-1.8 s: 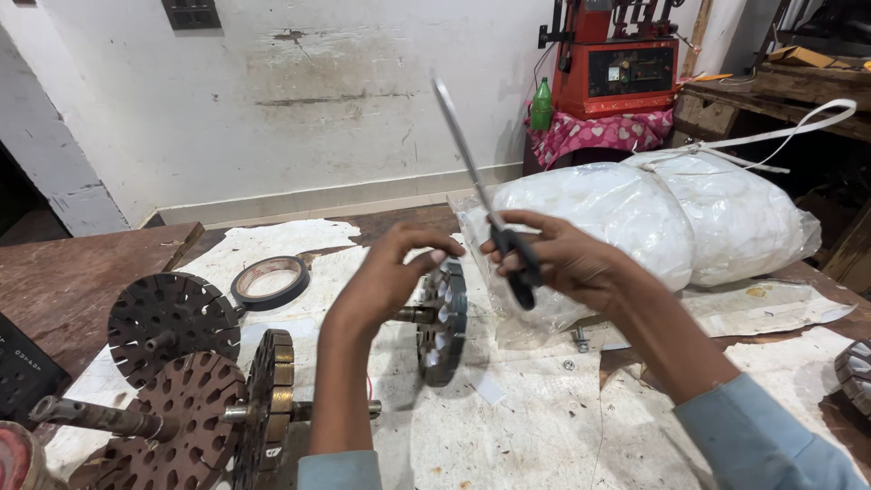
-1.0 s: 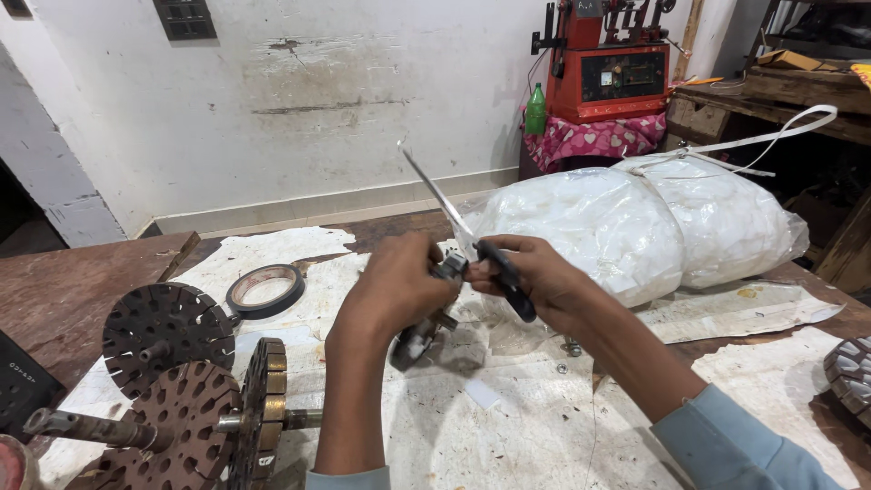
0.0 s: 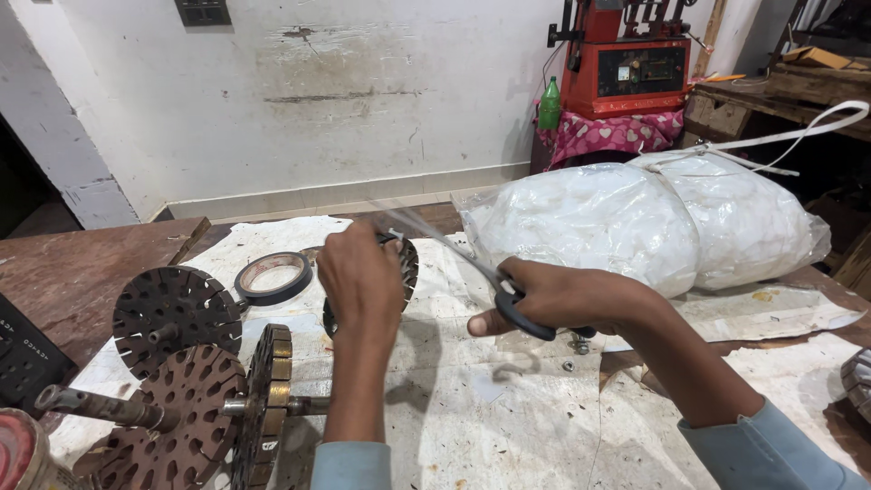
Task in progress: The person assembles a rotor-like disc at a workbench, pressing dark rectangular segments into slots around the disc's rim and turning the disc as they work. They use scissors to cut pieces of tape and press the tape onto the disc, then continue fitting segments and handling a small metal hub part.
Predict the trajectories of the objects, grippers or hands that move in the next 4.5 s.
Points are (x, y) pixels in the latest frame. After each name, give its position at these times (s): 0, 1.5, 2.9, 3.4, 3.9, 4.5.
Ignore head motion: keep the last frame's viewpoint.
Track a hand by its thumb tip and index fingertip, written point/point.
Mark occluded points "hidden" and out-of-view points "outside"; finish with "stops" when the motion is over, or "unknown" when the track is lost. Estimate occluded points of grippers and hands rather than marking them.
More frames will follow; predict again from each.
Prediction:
slotted rotor disc with shaft and white inserts: (372, 284) (388, 285) stops
left hand: (389, 245)/(384, 230) (428, 248)/(412, 247) (416, 241)/(396, 242) (422, 241)/(406, 243) (426, 240)/(412, 242) (421, 239)/(405, 242)
right hand: (472, 327)/(501, 301) (485, 306)/(507, 299) (469, 313)/(496, 311) (475, 296)/(505, 313) (490, 300)/(517, 313) (482, 305)/(507, 302)

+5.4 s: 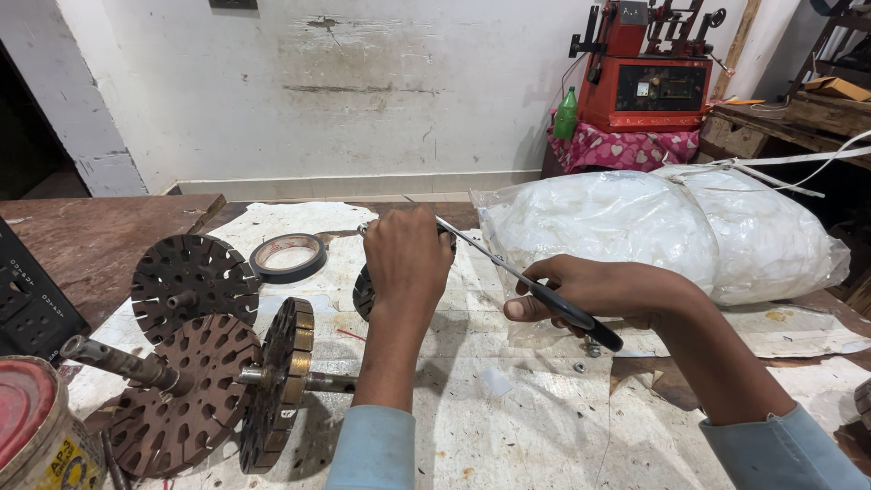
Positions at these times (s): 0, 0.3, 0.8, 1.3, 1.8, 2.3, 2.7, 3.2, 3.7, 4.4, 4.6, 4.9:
black-handled scissors: (514, 274) (513, 271) (511, 268) (507, 265) (507, 267) (502, 266) (506, 269) (505, 266) (511, 258) (493, 267) stops
right hand: (510, 311)/(534, 297) (507, 308)/(528, 306) (501, 307)/(524, 297) (504, 310)/(525, 296) (503, 313)/(522, 295) (503, 309)/(509, 302) (503, 313)/(520, 304) (504, 310)/(516, 309) (503, 290)/(513, 290) (490, 297)/(500, 307) stops

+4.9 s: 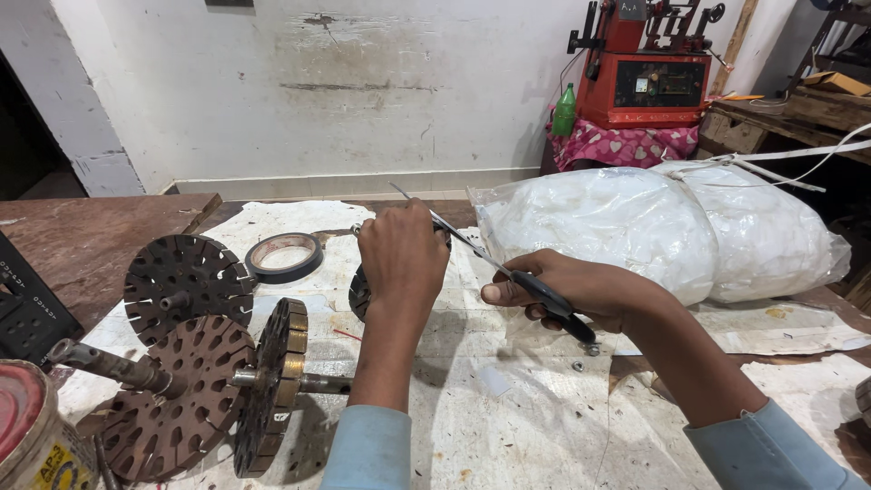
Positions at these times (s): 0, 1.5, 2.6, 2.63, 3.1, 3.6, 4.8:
right hand: (486, 290)/(499, 308) (497, 306)/(509, 297) (492, 300)/(509, 298) (492, 301)/(510, 296) (494, 307)/(512, 299) (489, 299)/(507, 300) (491, 300)/(507, 304)

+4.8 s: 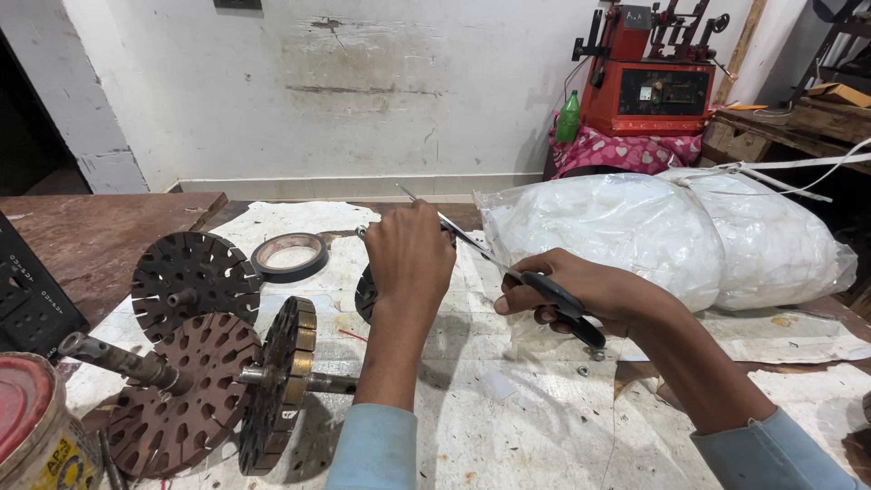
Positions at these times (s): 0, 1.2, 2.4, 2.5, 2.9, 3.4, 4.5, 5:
left hand: (428, 234)/(424, 243) (435, 234)/(426, 241) (437, 232)/(427, 240) (428, 229)/(427, 238) (435, 230)/(419, 232) (437, 229)/(424, 231) (437, 230)/(424, 232) (445, 235)/(426, 233)
right hand: (495, 304)/(511, 308) (494, 313)/(511, 297) (501, 309)/(516, 305) (501, 312)/(517, 300) (496, 300)/(507, 301) (497, 305)/(513, 302) (519, 307)/(516, 287) (527, 316)/(518, 295)

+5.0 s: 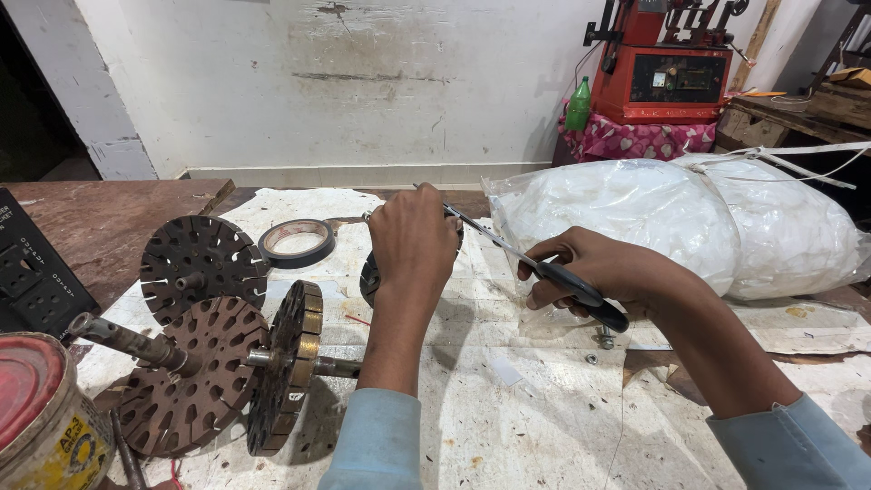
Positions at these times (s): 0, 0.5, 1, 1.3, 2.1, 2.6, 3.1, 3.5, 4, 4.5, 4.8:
black-handled scissors: (519, 255) (513, 310) (516, 323) stops
slotted rotor disc with shaft and white inserts: (412, 259) (413, 255) (466, 283) (465, 281) (467, 280) (470, 280) (468, 280) (469, 281) (479, 294) stops
left hand: (452, 222)/(433, 220) (462, 226)/(438, 215) (490, 202)/(471, 226) (464, 202)/(478, 210) (461, 201)/(478, 223) (466, 200)/(475, 229) (464, 201)/(480, 225) (477, 196)/(484, 214) (488, 209)/(491, 214) (500, 225)/(514, 219) (491, 212)/(500, 205)
right hand: (534, 304)/(526, 284) (536, 359)/(546, 328) (471, 258)/(486, 202) (461, 258)/(484, 219) (465, 252)/(489, 220) (467, 251)/(495, 219) (468, 248)/(494, 219) (472, 248)/(498, 209) (509, 230)/(498, 230) (521, 230)/(514, 234) (511, 229)/(498, 231)

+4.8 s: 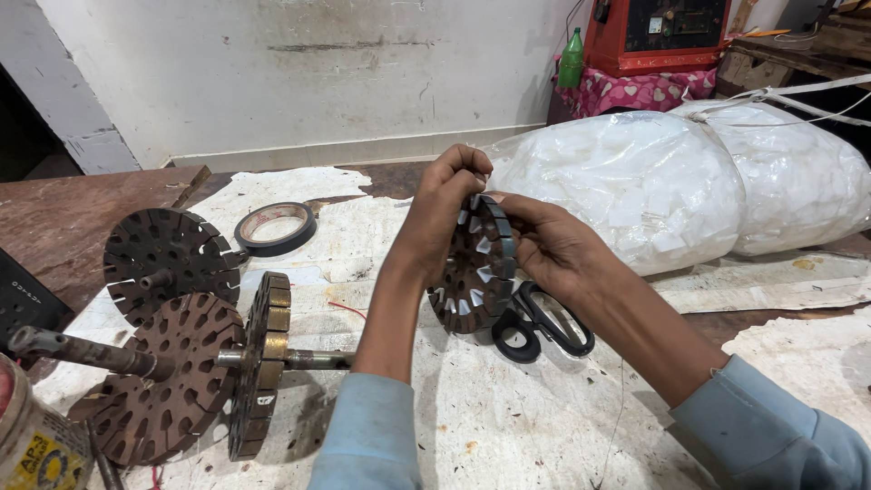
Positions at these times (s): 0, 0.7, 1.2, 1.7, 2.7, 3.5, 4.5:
slotted rotor disc with shaft and white inserts: (472, 265) (453, 266) (445, 274) (445, 266) stops
left hand: (479, 181)/(488, 172) (451, 192)/(452, 180) (452, 198)/(444, 198) (438, 203)/(443, 194) (428, 209)/(443, 193) (434, 214)/(448, 201) (434, 211)/(444, 210)
right hand: (502, 197)/(489, 200) (471, 206)/(456, 200) (463, 214)/(452, 214) (464, 213)/(453, 217) (469, 208)/(458, 215) (466, 214)/(458, 219) (462, 222)/(453, 215)

